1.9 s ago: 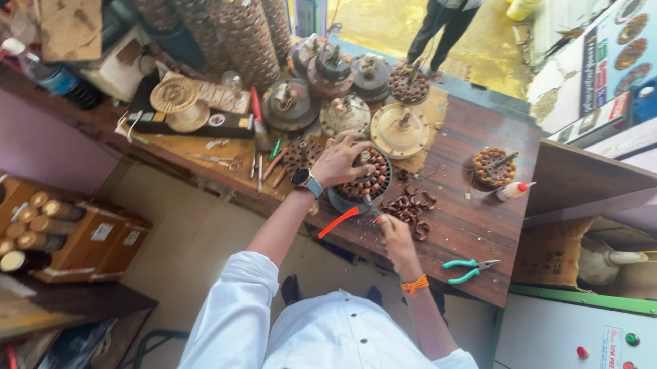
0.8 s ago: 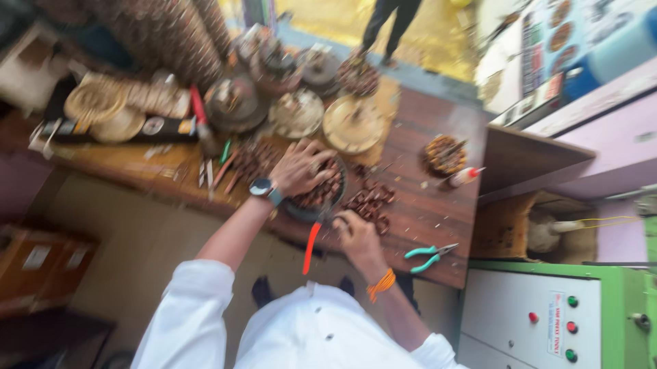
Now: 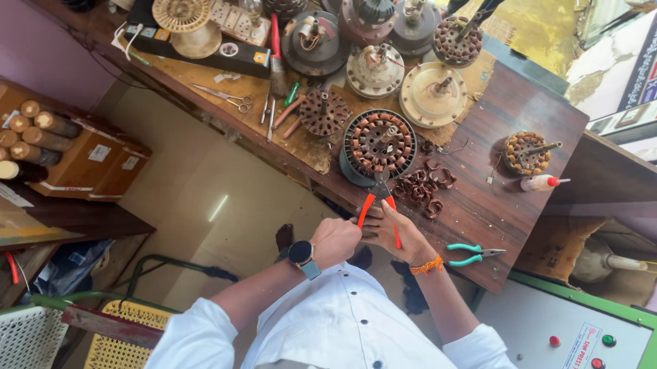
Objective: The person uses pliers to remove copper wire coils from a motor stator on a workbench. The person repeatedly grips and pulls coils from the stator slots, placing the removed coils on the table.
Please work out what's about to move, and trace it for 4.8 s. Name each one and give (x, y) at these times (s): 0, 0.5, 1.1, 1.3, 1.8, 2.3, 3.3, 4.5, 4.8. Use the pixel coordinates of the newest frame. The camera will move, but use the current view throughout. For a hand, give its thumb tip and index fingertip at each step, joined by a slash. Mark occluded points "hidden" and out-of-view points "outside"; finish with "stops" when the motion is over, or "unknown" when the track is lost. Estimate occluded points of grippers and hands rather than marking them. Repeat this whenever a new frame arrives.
red-handled cutting pliers: (379, 195) (376, 194) (409, 189) (416, 193) (380, 190) (378, 181) (373, 174) (367, 190) (368, 195)
left hand: (352, 243)/(347, 242) (344, 213)/(341, 212) (386, 211)/(394, 203) (404, 195)/(410, 209) (363, 161)/(362, 121) (395, 139)/(401, 122) (347, 153)/(340, 142) (331, 185)/(324, 176) (370, 134)/(361, 106)
right hand: (385, 203)/(358, 212) (364, 205)/(363, 208) (407, 193)/(399, 190) (428, 189)/(429, 175) (393, 200)/(390, 190) (387, 194)/(384, 191) (389, 191)/(382, 180) (357, 208)/(346, 203) (351, 205)/(352, 202)

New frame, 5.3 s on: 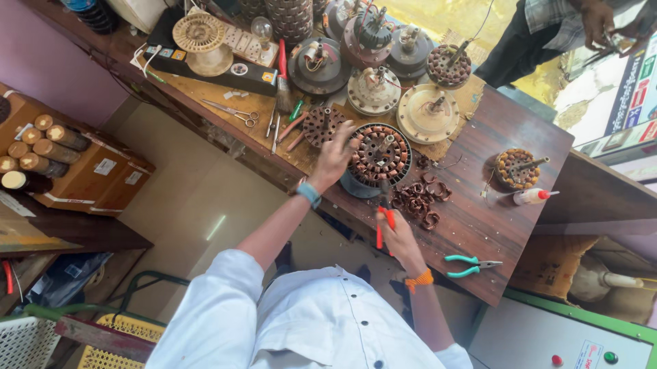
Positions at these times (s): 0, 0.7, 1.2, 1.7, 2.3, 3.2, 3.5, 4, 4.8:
red-handled cutting pliers: (385, 206) (405, 202) (384, 205) (381, 192) stops
smartphone with a blue screen: hidden hidden hidden hidden hidden outside (319, 14) (242, 203) hidden
left hand: (359, 145)/(351, 125) (387, 210)/(379, 235) (347, 171)/(340, 172) (387, 122)/(381, 116) (380, 110)/(379, 102) outside (309, 25)/(314, 22) (241, 200)/(246, 200) (246, 142)/(241, 142)
right hand: (379, 213)/(380, 212) (407, 208)/(408, 198) (397, 218)/(392, 209) (391, 209)/(383, 207) (420, 198)/(416, 194) (437, 251)/(433, 246) (434, 276)/(430, 272) (418, 302)/(416, 302) outside

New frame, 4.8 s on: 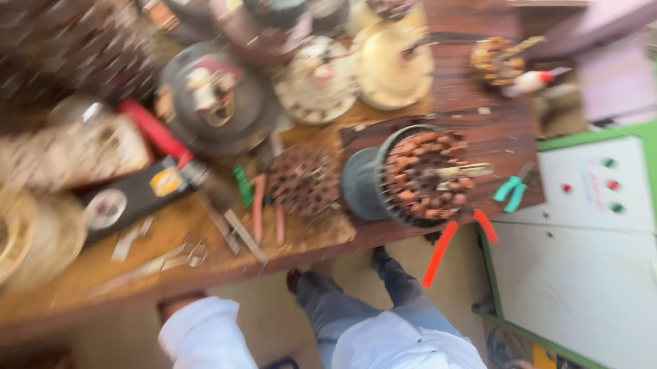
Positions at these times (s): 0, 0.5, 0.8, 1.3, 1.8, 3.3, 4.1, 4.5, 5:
red-handled cutting pliers: (463, 215) (463, 215) (464, 214) (496, 212) (484, 228) (546, 210) (484, 207) (463, 201) (443, 193)
copper-wound motor stator on a grey stand: (426, 176) (426, 176) (426, 176) (426, 176) (426, 176) (426, 176) (426, 176) (399, 154) (381, 147)
left hand: (164, 236)/(155, 239) (182, 243)/(182, 240) (283, 292)/(287, 282) (428, 250)/(422, 249) (421, 242)/(405, 257) (421, 156)/(401, 135) (395, 194)/(375, 180) (406, 130)/(389, 104) (398, 123)/(384, 102)
right hand: (484, 341)/(482, 336) (522, 281)/(512, 274) (455, 229)/(441, 218) (452, 194)/(435, 186) (424, 214)/(403, 240) (463, 213)/(443, 203) (435, 196)/(418, 185) (424, 191)/(406, 188) (411, 183)/(403, 173)

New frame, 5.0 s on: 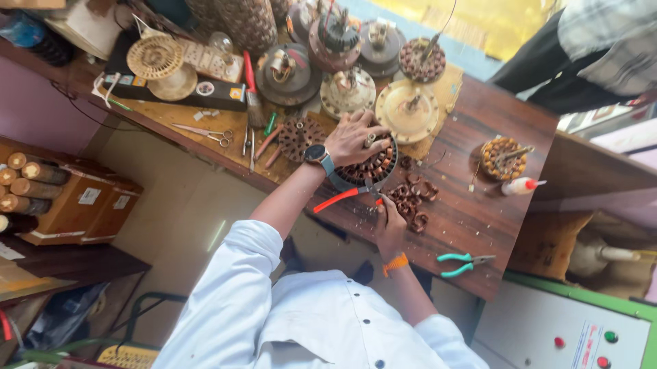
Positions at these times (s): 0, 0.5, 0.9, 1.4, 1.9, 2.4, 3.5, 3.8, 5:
red-handled cutting pliers: (369, 190) (366, 193) (365, 197) (361, 199) (366, 204) (389, 200) (362, 206) (360, 198) (356, 199)
left hand: (386, 148)/(389, 132) (361, 146)/(355, 129) (344, 239)/(337, 245) (339, 232)/(330, 240) (341, 226)/(340, 224) (383, 218)/(389, 230) (385, 161)/(389, 136) (383, 157)/(387, 133) (341, 243)/(331, 248)
right hand: (382, 205)/(382, 195) (383, 205)/(379, 195) (376, 210)/(369, 207) (356, 219)/(342, 216) (358, 220)/(361, 214) (393, 207)/(397, 193) (379, 216)/(376, 221) (373, 209)/(371, 203) (362, 212)/(336, 223)

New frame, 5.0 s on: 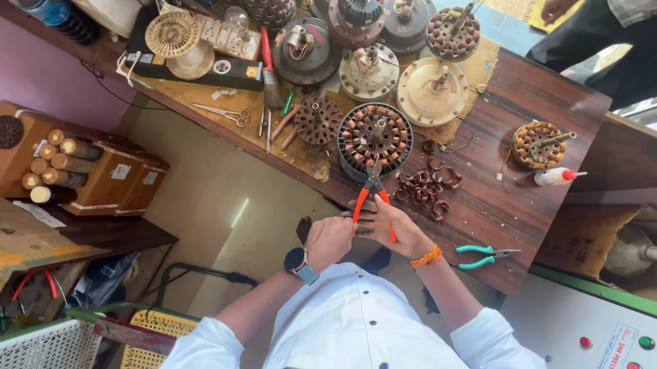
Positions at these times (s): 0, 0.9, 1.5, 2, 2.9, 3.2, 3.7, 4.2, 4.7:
red-handled cutting pliers: (373, 184) (378, 188) (437, 176) (402, 192) (380, 194) (373, 197) (378, 188) stops
copper-wound motor stator on a grey stand: (375, 138) (382, 143) (379, 142) (379, 142) (379, 149) (377, 153) (378, 149) (384, 148) (380, 142)
left hand: (356, 228)/(346, 233) (400, 142)/(401, 109) (406, 191)/(413, 191) (379, 192)/(363, 212) (404, 149)/(410, 132) (399, 151)/(409, 137) (401, 143)/(411, 131) (412, 143)/(425, 125) (399, 138)/(402, 101)
right hand: (378, 198)/(352, 208) (377, 204)/(383, 192) (451, 198)/(440, 182) (417, 206)/(420, 189) (394, 208)/(393, 195) (383, 209)/(386, 196) (394, 200)/(394, 189) (395, 195)/(399, 187) (397, 199)/(395, 194)

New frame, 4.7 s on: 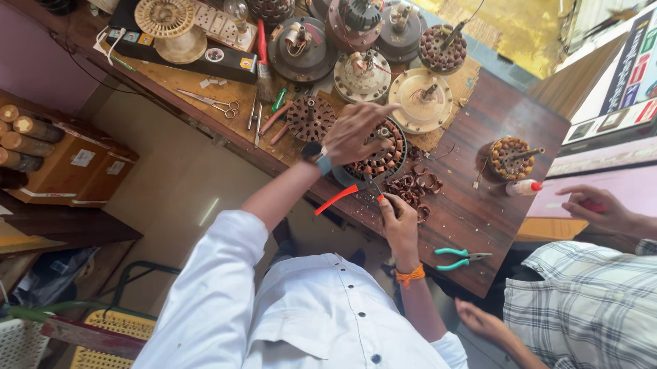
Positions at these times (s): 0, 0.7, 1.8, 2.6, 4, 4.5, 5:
red-handled cutting pliers: (368, 188) (366, 194) (396, 210) (381, 198) (375, 213) (355, 213) (362, 202)
copper-wound motor stator on a grey stand: (371, 149) (371, 149) (371, 149) (371, 149) (375, 166) (368, 165) (369, 162)
left hand: (389, 141)/(394, 106) (338, 240)/(334, 243) (356, 220)/(357, 216) (341, 176)/(335, 171) (400, 136)/(387, 134) (387, 132)/(373, 133) (390, 124)/(376, 126)
right hand: (382, 200)/(380, 196) (370, 210)/(345, 209) (391, 216)/(382, 226) (392, 215)/(394, 201) (390, 227)/(382, 222) (369, 230)/(361, 222) (372, 219)/(374, 208)

